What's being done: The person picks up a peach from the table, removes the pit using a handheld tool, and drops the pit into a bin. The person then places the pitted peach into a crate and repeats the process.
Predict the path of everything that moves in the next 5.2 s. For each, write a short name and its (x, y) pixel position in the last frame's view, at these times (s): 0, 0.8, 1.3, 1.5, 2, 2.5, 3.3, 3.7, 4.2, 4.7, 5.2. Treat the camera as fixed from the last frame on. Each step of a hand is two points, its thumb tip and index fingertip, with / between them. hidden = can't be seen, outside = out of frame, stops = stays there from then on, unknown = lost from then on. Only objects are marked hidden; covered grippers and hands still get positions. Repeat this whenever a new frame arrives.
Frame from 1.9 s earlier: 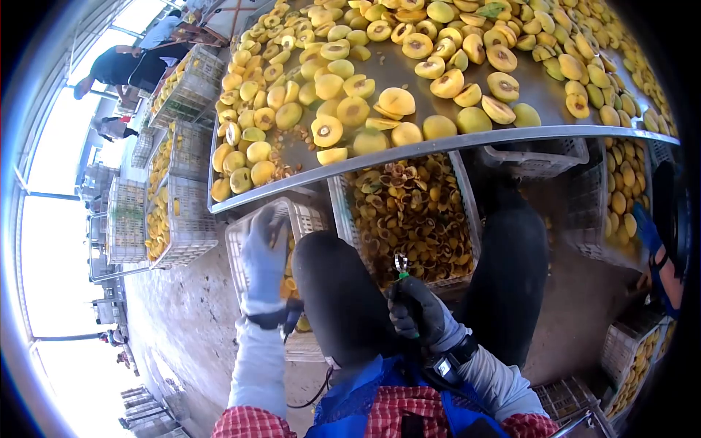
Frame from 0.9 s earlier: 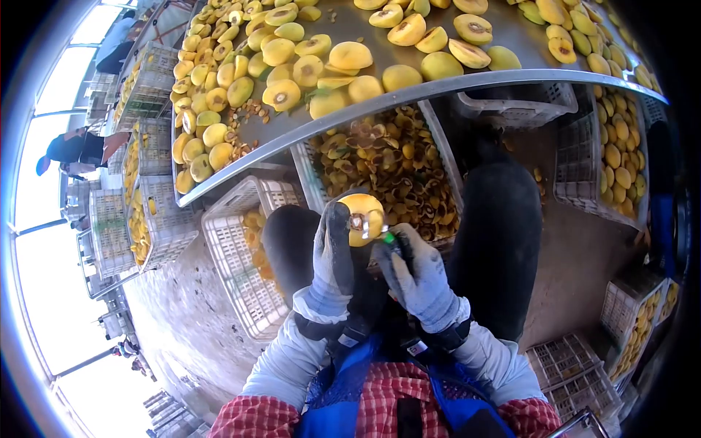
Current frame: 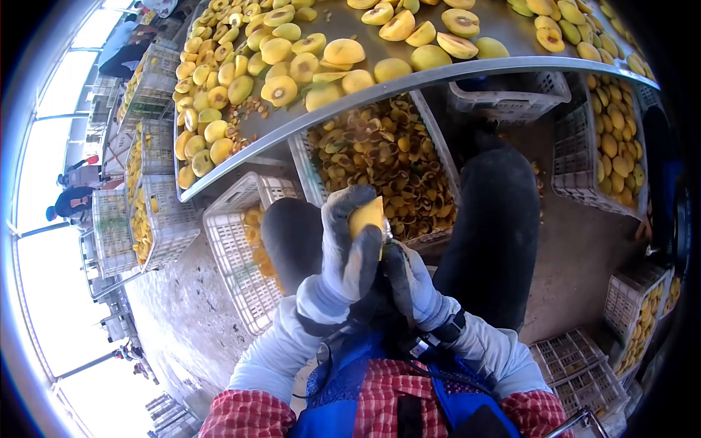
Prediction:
green-handled pitting tool: (389, 237) (395, 237) (392, 236) (394, 239) (379, 258) (367, 262) (372, 202) (348, 223) (359, 236) (377, 227) (367, 259)
yellow peach half: (367, 219) (376, 214) (377, 221) (385, 216) (383, 232) (261, 244) hidden hidden hidden hidden hidden
yellow peach half: (279, 91) (279, 91) (279, 91) (279, 91) (279, 91) (279, 91) (312, 125) (338, 207) (313, 228) (335, 237) (349, 239)
left hand: (368, 227)/(364, 192) (365, 215)/(368, 192) (375, 200)/(386, 198) (386, 205)/(390, 195) (360, 208)/(390, 211) (252, 238)/(248, 228) (318, 124)/(308, 101) (310, 190)/(326, 185) (294, 223)/(302, 201) (320, 223)/(334, 213) (334, 232)/(340, 212)
right hand: (378, 254)/(368, 249) (389, 250)/(390, 239) (384, 248)/(384, 235) (386, 249)/(378, 239) (393, 245)/(375, 281) (382, 249)/(369, 288) (382, 187)/(359, 223) (350, 231)/(351, 221) (355, 247)/(361, 243) (361, 251)/(371, 236) (363, 276)/(363, 268)

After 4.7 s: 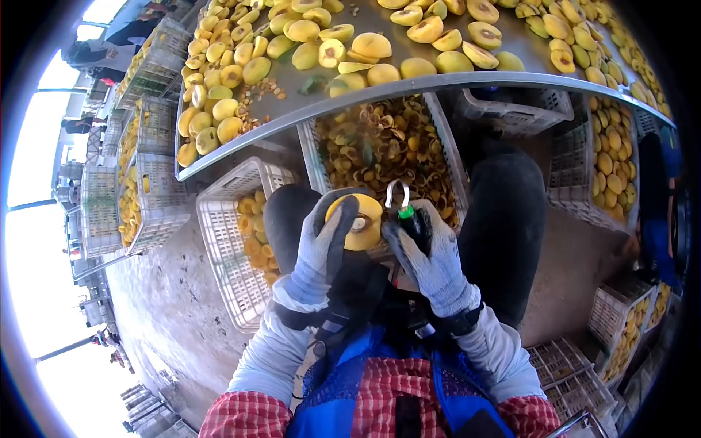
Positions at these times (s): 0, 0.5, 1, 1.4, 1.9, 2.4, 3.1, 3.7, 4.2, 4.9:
green-handled pitting tool: (405, 212) (392, 244) (382, 251) (388, 246) (515, 278) (428, 161) (432, 169) (409, 212) (406, 228) (390, 259)
yellow peach half: (357, 221) (376, 223) (377, 224) (355, 232) hidden hidden hidden hidden hidden hidden
yellow peach half: (336, 33) (336, 33) (336, 33) (336, 33) (336, 33) (354, 77) (393, 200) (379, 200) (399, 208) (392, 229)
left hand: (350, 202)/(360, 195) (367, 211)/(371, 194) (367, 211)/(378, 205) (321, 220)/(339, 216) (255, 168)/(247, 155) (370, 27)/(352, 18) (394, 149)/(402, 146) (353, 181)/(373, 174) (388, 194)/(397, 180) (368, 217)/(383, 215)
right hand: (389, 235)/(398, 221) (389, 261)/(387, 254) (393, 240)/(384, 277) (398, 236)/(384, 275) (502, 358)/(387, 276) (427, 167)/(409, 183) (421, 181)/(412, 175) (405, 223)/(407, 216) (412, 236)/(398, 262) (399, 246)/(395, 280)

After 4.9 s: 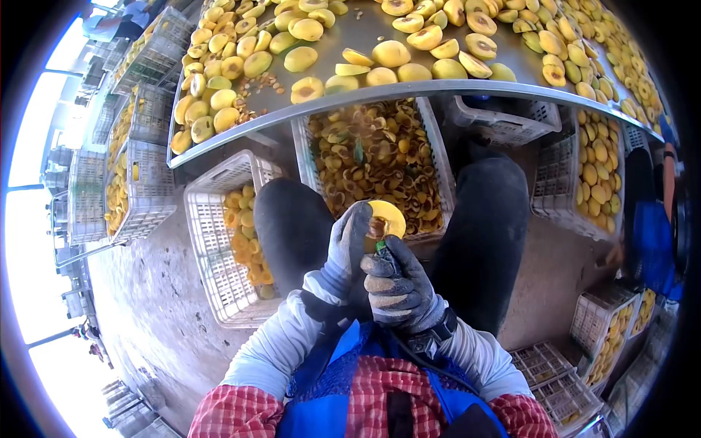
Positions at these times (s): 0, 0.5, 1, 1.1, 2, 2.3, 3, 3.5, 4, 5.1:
green-handled pitting tool: (381, 247) (392, 225) (402, 193) (413, 181) (394, 230) (398, 224) (403, 184) (404, 193) (413, 182) (416, 209)
yellow peach half: (382, 222) (234, 210) hidden hidden hidden hidden hidden hidden hidden hidden
yellow peach half: (307, 90) (307, 90) (314, 88) (315, 88) (399, 206) (278, 199) hidden hidden hidden hidden
yellow peach half: (342, 85) (342, 85) (342, 85) (342, 85) (342, 85) (342, 85) (342, 85) (342, 85) (355, 68) (394, 197)
left hand: (360, 209)/(374, 208) (233, 206)/(226, 200) (321, 85)/(312, 76) (322, 84)/(313, 73) (392, 181)/(403, 184) (288, 191)/(274, 177) (322, 91)/(311, 73) (234, 150)/(225, 139) (362, 79)/(357, 51) (405, 191)/(400, 176)
right hand: (390, 237)/(386, 268) (403, 221)/(388, 247) (410, 195)/(392, 219) (420, 182)/(400, 203) (403, 228)/(387, 256) (408, 217)/(390, 246) (408, 186)/(391, 209) (408, 195)/(390, 219) (416, 186)/(397, 205) (409, 217)/(420, 204)

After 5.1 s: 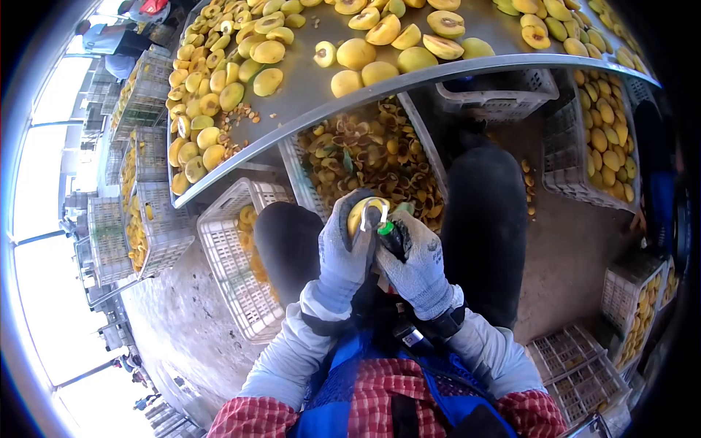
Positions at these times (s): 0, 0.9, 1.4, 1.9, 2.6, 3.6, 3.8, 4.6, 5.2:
green-handled pitting tool: (386, 228) (376, 240) (376, 247) (363, 264) (352, 274) (388, 211) (390, 210) (393, 210) (357, 242)
yellow peach half: (367, 216) (357, 221) (369, 227) (358, 231) (354, 241) hidden hidden hidden hidden
yellow peach half: hidden hidden hidden hidden hidden hidden hidden (346, 228) (330, 231)
greenish peach half: (476, 49) (476, 49) (476, 49) (476, 49) (476, 49) (476, 49) (453, 40) (426, 32) (426, 32)
left hand: (370, 212)/(366, 195) (348, 213)/(354, 200) (364, 213)/(375, 203) (364, 230)/(363, 205) (338, 230)/(355, 225) (495, 48)/(483, 12) (450, 47)/(437, 23) (348, 243)/(332, 182) (305, 223)/(322, 204)
right hand: (379, 237)/(389, 222) (374, 257)/(369, 239) (380, 257)/(366, 265) (375, 251)/(368, 287) (363, 261)/(349, 297) (394, 211)/(378, 236) (393, 208)/(379, 234) (374, 222)/(368, 213) (353, 255)/(359, 247)

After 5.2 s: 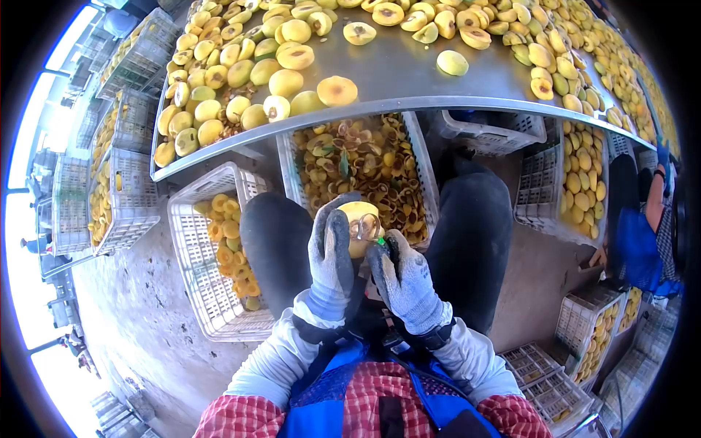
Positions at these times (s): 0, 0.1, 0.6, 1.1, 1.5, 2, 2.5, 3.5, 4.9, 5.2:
green-handled pitting tool: (380, 241) (382, 242) (387, 257) (394, 264) (386, 260) (389, 254) (389, 280) (385, 231) (370, 251) (371, 252)
yellow peach half: (358, 227) (359, 226) (365, 238) (368, 240) (364, 244) (381, 240) (386, 248) hidden hidden hidden
small pale peach half: (276, 107) (276, 107) (276, 107) (276, 107) (276, 107) (276, 107) (276, 107) (282, 98) (374, 237) (379, 230)
left hand: (338, 215)/(350, 199) (345, 214)/(352, 199) (354, 233)/(358, 213) (357, 234)/(361, 217) (351, 238)/(353, 217) (378, 229)/(386, 214) (387, 242)/(400, 223) (295, 107)/(274, 86) (366, 214)/(379, 211) (361, 213)/(375, 206)
right hand: (375, 254)/(380, 247) (376, 256)/(378, 247) (381, 268)/(378, 252) (381, 270)/(389, 256) (381, 272)/(382, 261) (380, 279)/(374, 265) (401, 265)/(385, 302) (393, 226)/(377, 256) (369, 265)/(362, 260) (379, 266)/(366, 284)

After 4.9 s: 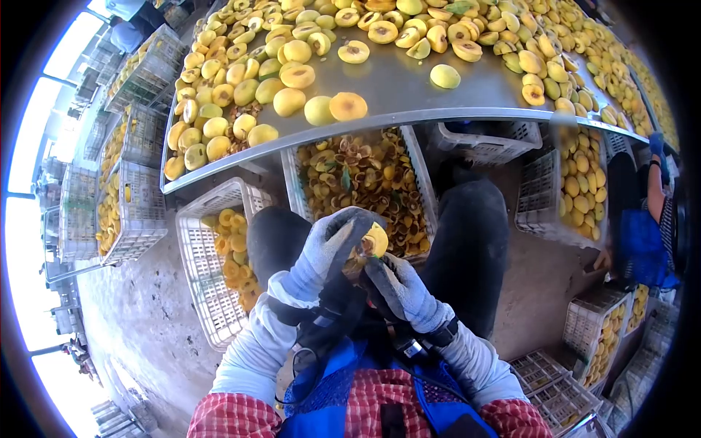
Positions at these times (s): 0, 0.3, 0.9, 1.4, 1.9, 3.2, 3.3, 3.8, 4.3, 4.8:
green-handled pitting tool: (368, 256) (369, 256) (370, 255) (367, 247) (378, 227) (364, 242) (366, 255) (360, 226) (392, 205) (382, 221)
small pale peach half: (370, 241) (390, 240) (356, 252) (336, 259) hidden hidden hidden hidden hidden hidden
orange-yellow peach half: (347, 106) (347, 106) (347, 106) (347, 106) (347, 106) (359, 225) (367, 232) hidden hidden hidden
yellow peach half: (320, 111) (320, 111) (320, 111) (320, 111) (320, 111) (320, 111) (320, 111) (320, 111) (299, 112) (365, 199)
left hand: (362, 220)/(375, 217) (358, 219)/(371, 214) (326, 223)/(345, 223) (295, 241)/(311, 233) (344, 115)/(326, 94) (353, 210)/(361, 202) (348, 216)/(358, 211) (265, 170)/(251, 165) (311, 116)/(297, 107) (356, 190)/(354, 177)
right hand: (367, 269)/(361, 265) (375, 269)/(364, 286) (371, 269)/(369, 261) (364, 266)/(365, 247) (374, 242)/(371, 238) (368, 248)/(352, 269) (376, 245)/(355, 277) (364, 235)/(351, 241) (396, 209)/(379, 216) (379, 237)/(381, 230)

